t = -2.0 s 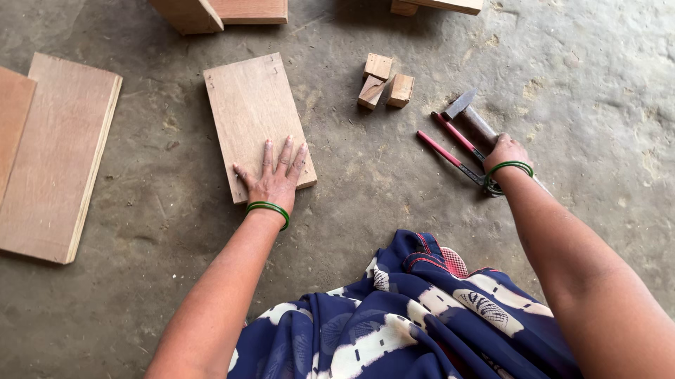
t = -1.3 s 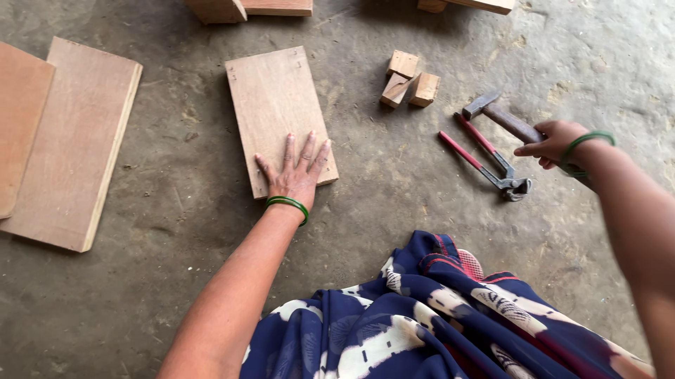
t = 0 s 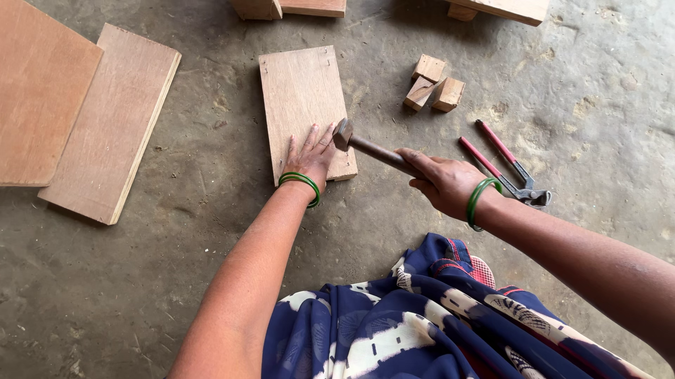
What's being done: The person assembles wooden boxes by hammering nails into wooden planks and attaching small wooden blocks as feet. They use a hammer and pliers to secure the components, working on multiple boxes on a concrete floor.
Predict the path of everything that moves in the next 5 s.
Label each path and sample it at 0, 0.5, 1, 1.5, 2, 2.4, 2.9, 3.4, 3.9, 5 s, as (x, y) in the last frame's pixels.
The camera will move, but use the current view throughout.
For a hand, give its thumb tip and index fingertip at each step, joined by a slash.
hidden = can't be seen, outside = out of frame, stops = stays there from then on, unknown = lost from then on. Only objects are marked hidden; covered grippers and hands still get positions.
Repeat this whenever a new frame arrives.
left hand: (310, 171)/(335, 138) (312, 169)/(339, 132) (343, 184)/(337, 134) (335, 178)/(336, 134) (330, 178)/(333, 151) (337, 178)/(333, 169) (340, 181)/(335, 174) (347, 177)/(342, 172) (345, 180)/(337, 168) (333, 176)/(324, 174)

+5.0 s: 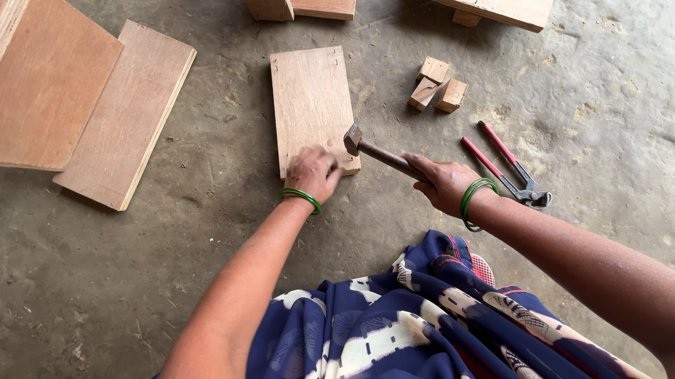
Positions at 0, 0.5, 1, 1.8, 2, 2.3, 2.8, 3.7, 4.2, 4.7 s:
hammer with wooden handle: (403, 165) (403, 166) (402, 165) (415, 181) (427, 180) (443, 180) (447, 174) stops
left hand: (339, 172)/(331, 171) (343, 171)/(336, 138) (346, 174)/(338, 140) (345, 178)/(334, 135) (345, 178)/(335, 134) (344, 177)/(338, 137) (344, 176)/(348, 145) (345, 175)/(334, 138) stops
right hand: (416, 188)/(405, 156) (416, 186)/(404, 155) (418, 185)/(405, 159) (411, 197)/(412, 177) (411, 188)/(416, 183) (429, 186)/(434, 182) (401, 168)/(402, 162) (343, 156)/(356, 153) (350, 151)/(358, 151) (345, 153)/(358, 153)

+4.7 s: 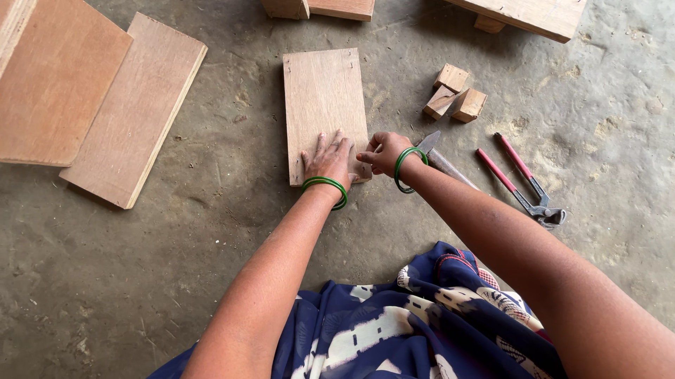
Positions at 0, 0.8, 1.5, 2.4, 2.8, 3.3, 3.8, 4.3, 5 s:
hammer with wooden handle: (460, 178) (460, 178) (453, 187) (409, 181) stops
left hand: (356, 179)/(350, 140) (350, 178)/(351, 148) (346, 181)/(349, 151) (351, 185)/(347, 148) (354, 181)/(351, 151) stops
right hand: (357, 157)/(370, 157) (439, 187)/(450, 157) (447, 199)/(459, 176) (413, 198)/(410, 174) stops

